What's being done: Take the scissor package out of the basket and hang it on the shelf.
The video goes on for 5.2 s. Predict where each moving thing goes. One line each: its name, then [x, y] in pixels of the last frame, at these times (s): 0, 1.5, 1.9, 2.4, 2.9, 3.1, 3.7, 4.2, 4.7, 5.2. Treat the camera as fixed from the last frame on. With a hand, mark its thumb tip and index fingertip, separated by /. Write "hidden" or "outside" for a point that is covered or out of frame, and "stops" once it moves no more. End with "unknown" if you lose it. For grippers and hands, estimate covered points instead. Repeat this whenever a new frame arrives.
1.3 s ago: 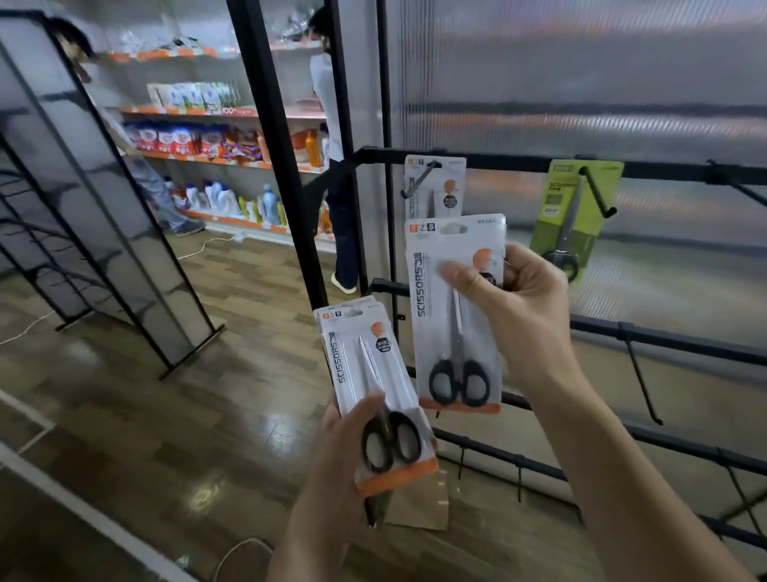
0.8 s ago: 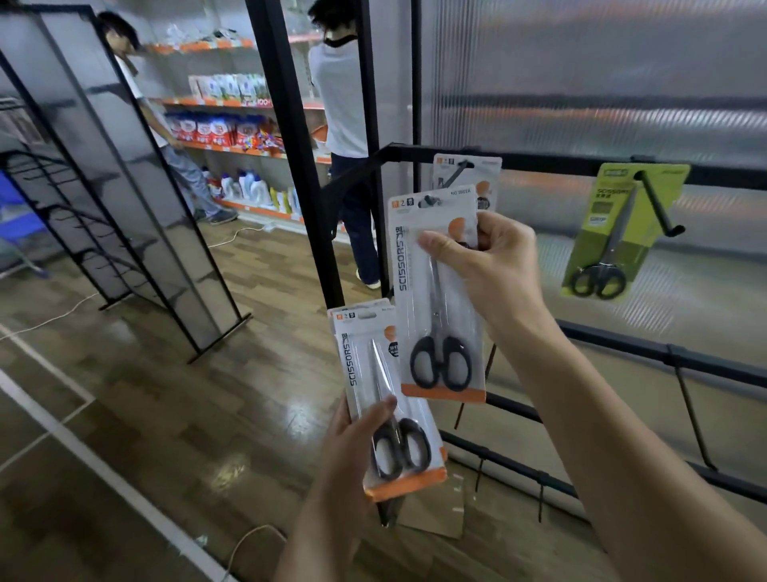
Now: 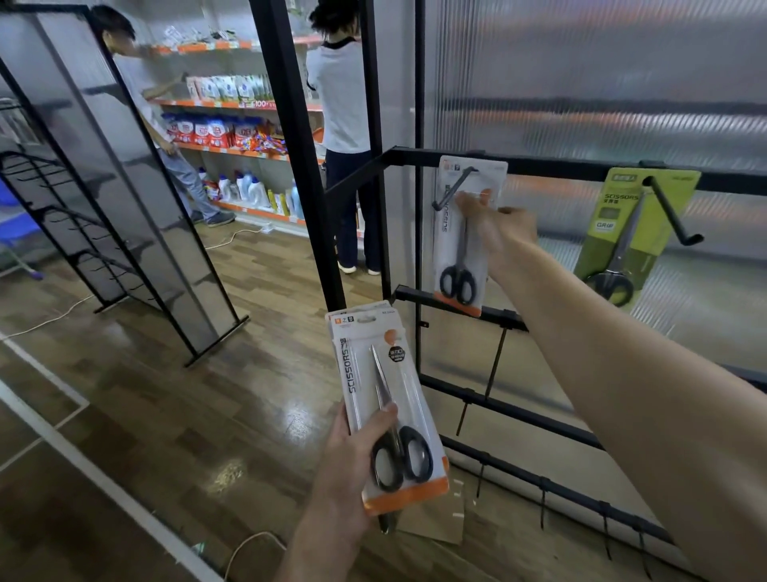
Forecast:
white scissor package with orange strip: [466, 236] [477, 192] [477, 192] [477, 192] hidden hidden hidden hidden hidden hidden
white scissor package with orange strip: [388, 408] [443, 307] [440, 300] [460, 270] [467, 237] [464, 225] [464, 225] [464, 225] [464, 225] hidden
white scissor package with orange strip: hidden [401, 391] [399, 389] [399, 388] [392, 383] [401, 381] [437, 347] [448, 290] [454, 258] [463, 233]
left hand: [399, 412]/[387, 384] [406, 397]/[411, 376] [396, 399]/[402, 377] [392, 397]/[397, 376] [385, 387]/[394, 377] [394, 385]/[400, 372] [436, 387]/[434, 370] [434, 415]/[427, 390] [423, 413]/[416, 389] [405, 410]/[401, 391]
right hand: [456, 191]/[470, 214] [469, 299]/[476, 289] [462, 290]/[462, 292] [472, 257]/[473, 267] [477, 236]/[481, 253] [471, 264]/[498, 271] [448, 320]/[447, 318] [463, 260]/[464, 252] [472, 230]/[475, 236] [470, 226]/[484, 235]

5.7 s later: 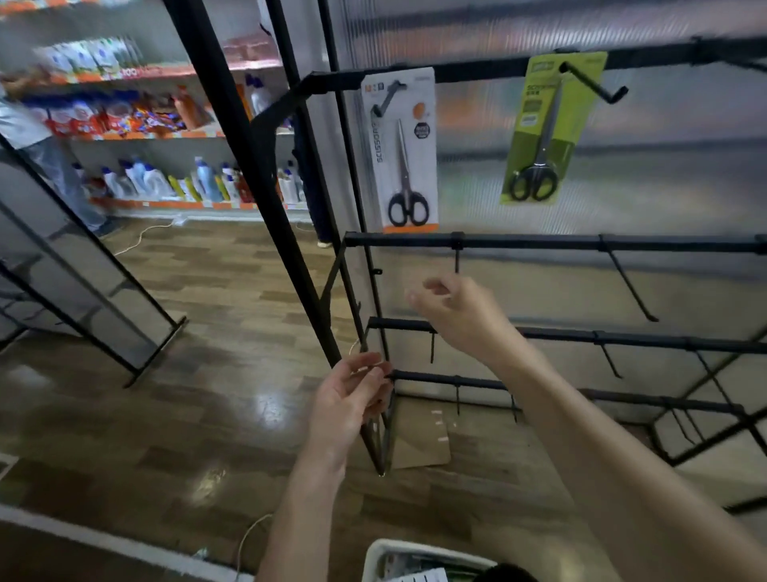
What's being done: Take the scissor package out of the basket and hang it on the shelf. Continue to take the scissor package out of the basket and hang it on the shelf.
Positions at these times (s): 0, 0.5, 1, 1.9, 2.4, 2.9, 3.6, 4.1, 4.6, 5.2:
green scissor package with white back: hidden hidden hidden hidden hidden hidden outside [461, 566] [425, 576] [421, 574]
left hand: [376, 372]/[379, 356] [385, 509]/[381, 462] outside/[394, 573] outside outside outside outside outside outside outside
right hand: [408, 289]/[424, 276] [406, 507]/[437, 455] outside outside outside outside outside [461, 579]/[465, 581] outside outside

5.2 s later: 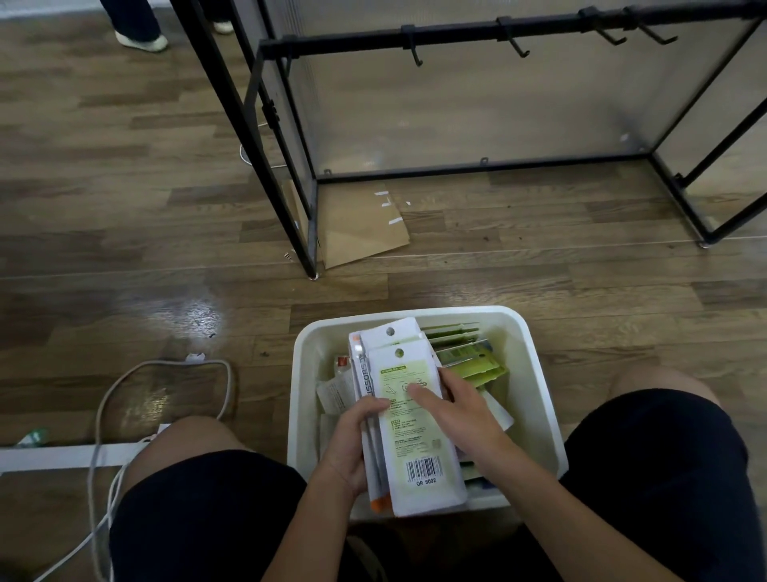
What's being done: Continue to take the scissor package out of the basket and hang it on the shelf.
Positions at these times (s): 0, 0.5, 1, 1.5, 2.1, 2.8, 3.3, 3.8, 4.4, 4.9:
green scissor package with white back: [416, 427] [405, 422] [413, 409] hidden hidden hidden hidden hidden hidden hidden
green scissor package with white back: [392, 332] [389, 343] [377, 307] outside hidden hidden hidden hidden hidden hidden
left hand: [395, 408]/[413, 393] [403, 404]/[407, 395] [401, 383]/[403, 373] unknown
right hand: [411, 382]/[411, 373] [415, 407]/[406, 379] [424, 392]/[427, 374] unknown

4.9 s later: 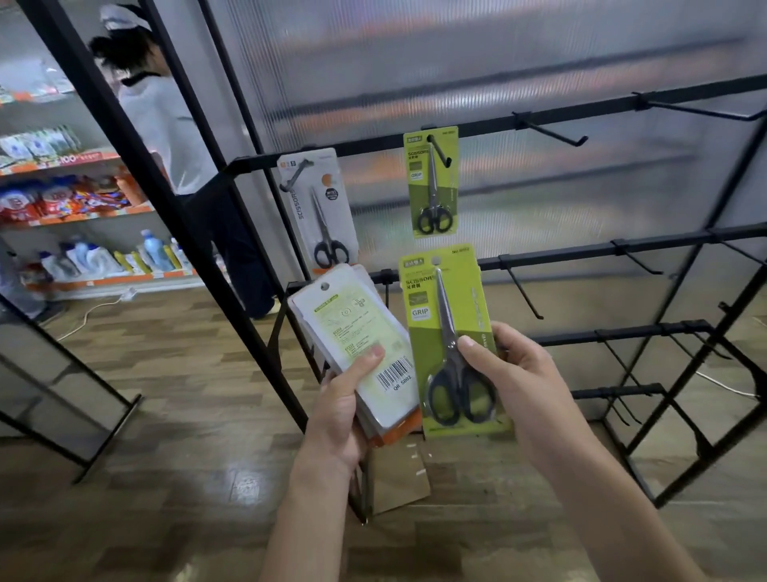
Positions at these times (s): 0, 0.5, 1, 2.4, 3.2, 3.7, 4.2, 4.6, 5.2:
green scissor package with white back: [451, 341] [474, 226] [469, 232] [441, 194] [445, 167] stops
green scissor package with white back: [357, 346] [346, 248] [357, 249] [398, 264] [446, 284] [441, 308] [471, 308] [470, 262] [459, 227]
white scissor package with orange strip: [393, 427] [386, 331] [403, 329] [431, 347] [470, 365] [458, 396] [418, 348] [411, 340] [398, 326]
white scissor package with orange strip: hidden hidden hidden hidden hidden hidden hidden [415, 274] [398, 261]
left hand: [384, 353]/[377, 333] [370, 260]/[359, 240] [384, 267]/[368, 247] [416, 287]/[404, 265] [442, 274]/[451, 272] [420, 303]/[468, 304] [443, 357]/[447, 342] [438, 350]/[428, 338] [422, 333]/[407, 313]
right hand: [465, 339]/[453, 332] [488, 234]/[471, 243] [481, 228]/[469, 238] [439, 196]/[446, 219] [474, 285]/[490, 252] [445, 359]/[460, 305] [477, 334]/[478, 340] [486, 296]/[480, 288] [470, 249]/[466, 247]

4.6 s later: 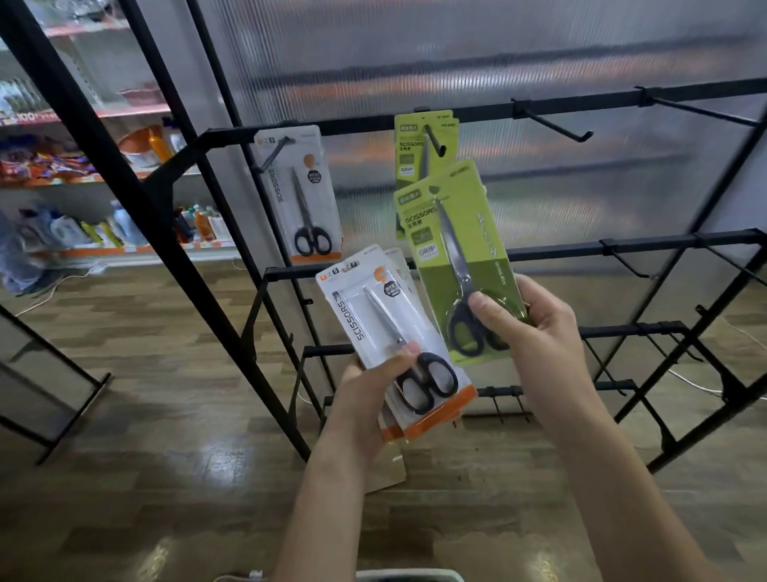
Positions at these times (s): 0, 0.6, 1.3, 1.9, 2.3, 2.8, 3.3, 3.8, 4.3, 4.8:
green scissor package with white back: [461, 262] [450, 223] [428, 181] stops
white scissor package with orange strip: [394, 341] [384, 318] [373, 307] [399, 320] [400, 323] [243, 275] [231, 251] [262, 233] [271, 210] [269, 196]
white scissor package with orange strip: [401, 270] [382, 258] [364, 263] [346, 328] [343, 338] [296, 345] [283, 349] [276, 350] [271, 344] [302, 339]
left hand: [422, 353]/[412, 338] [406, 334]/[391, 310] [381, 311]/[369, 302] [394, 334]/[390, 314] [347, 332]/[364, 318] [284, 340]/[292, 333] [252, 350]/[270, 342] [250, 348]/[264, 336] [242, 344]/[254, 326] [273, 349]/[287, 333]
right hand: [477, 299]/[470, 290] [462, 247]/[458, 244] [428, 197]/[433, 213] [399, 320]/[408, 308] [423, 316]/[422, 308] [317, 277]/[319, 265] [291, 254]/[298, 245] [303, 232]/[310, 229] [298, 228]/[318, 241] [285, 318]/[289, 314]

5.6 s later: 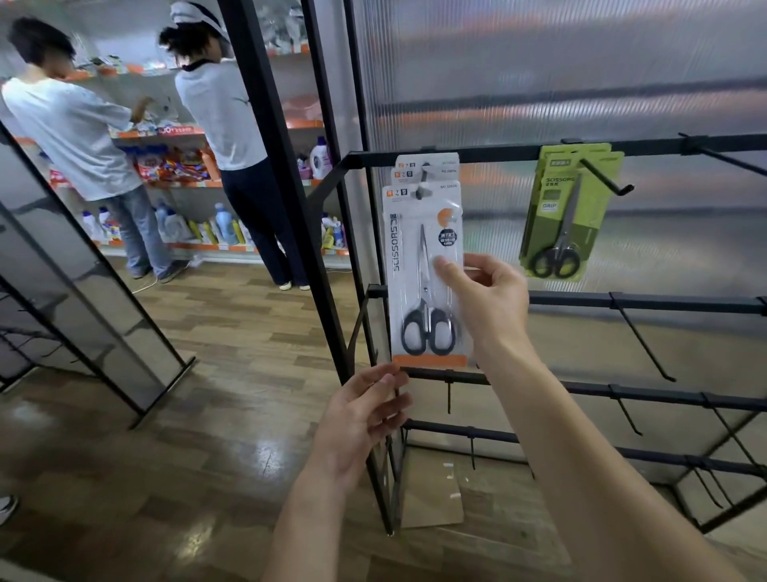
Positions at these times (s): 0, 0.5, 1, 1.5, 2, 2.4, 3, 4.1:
white scissor package with orange strip: [427, 275] [430, 230] [425, 226] [425, 226] [425, 226] hidden hidden hidden
left hand: [390, 379]/[394, 369] [393, 379]/[399, 369] [407, 389]/[411, 377] [418, 496]/[411, 450] outside/[440, 555] outside outside outside
right hand: [442, 252]/[452, 256] [438, 221]/[452, 224] [445, 301]/[469, 291] [444, 485]/[482, 443] outside/[520, 574] outside outside outside

